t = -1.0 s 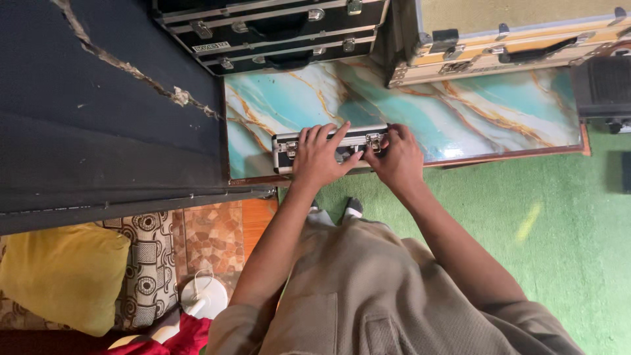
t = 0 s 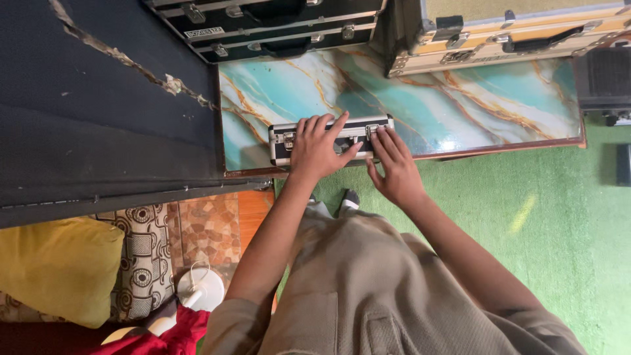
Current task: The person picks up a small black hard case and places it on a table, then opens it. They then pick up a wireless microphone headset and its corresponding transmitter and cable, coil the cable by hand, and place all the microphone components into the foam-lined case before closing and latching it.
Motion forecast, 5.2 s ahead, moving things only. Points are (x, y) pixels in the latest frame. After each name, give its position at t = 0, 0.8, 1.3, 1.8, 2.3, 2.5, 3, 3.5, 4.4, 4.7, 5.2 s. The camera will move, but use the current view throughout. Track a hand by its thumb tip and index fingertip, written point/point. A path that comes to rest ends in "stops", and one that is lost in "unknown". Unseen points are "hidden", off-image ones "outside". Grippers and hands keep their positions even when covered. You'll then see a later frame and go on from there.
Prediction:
small black AKG hard case: (332, 141) (349, 142) (352, 145) (351, 145) (351, 143) (352, 142) (352, 143) (348, 147) (373, 167) (396, 150) (487, 34)
left hand: (359, 146)/(346, 113) (318, 155)/(317, 127) (310, 152)/(326, 136) (322, 152)/(351, 143) (302, 120)/(307, 107) (296, 121)/(302, 117) (308, 140)/(292, 109) (306, 148)/(286, 119) (291, 204)/(276, 147) (322, 171)/(302, 112) (425, 10)/outside
right hand: (369, 162)/(374, 136) (342, 163)/(352, 132) (346, 166)/(353, 137) (345, 165)/(352, 137) (343, 164)/(352, 137) (342, 164)/(351, 138) (347, 159)/(350, 138) (388, 141)/(415, 118) (458, 189)/(456, 143) (509, 167)/(505, 124) outside/(624, 0)

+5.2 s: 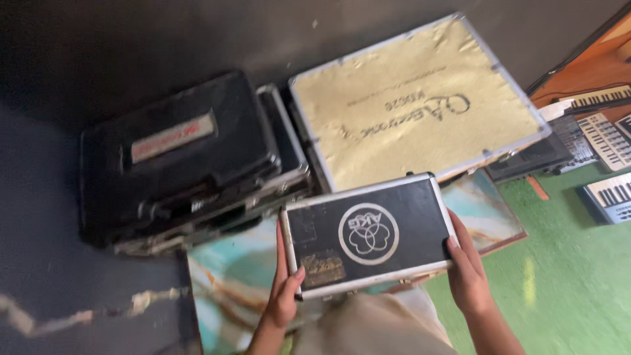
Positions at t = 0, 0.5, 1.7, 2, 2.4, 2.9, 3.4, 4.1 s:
small black AKG hard case: (369, 238) (379, 142) (325, 48) (325, 48) (325, 48) (325, 48) (325, 48) hidden
left hand: (302, 274)/(282, 222) (326, 159)/(303, 124) (297, 42)/(276, 23) (304, 105)/(299, 80) (360, 159)/(352, 173) (497, 259)/(480, 254) (567, 310)/(550, 304) (628, 255)/(616, 259)
right hand: (450, 242)/(443, 212) (453, 127)/(446, 109) (390, 40)/(406, 18) (407, 110)/(422, 81) (472, 235)/(469, 230) outside outside outside

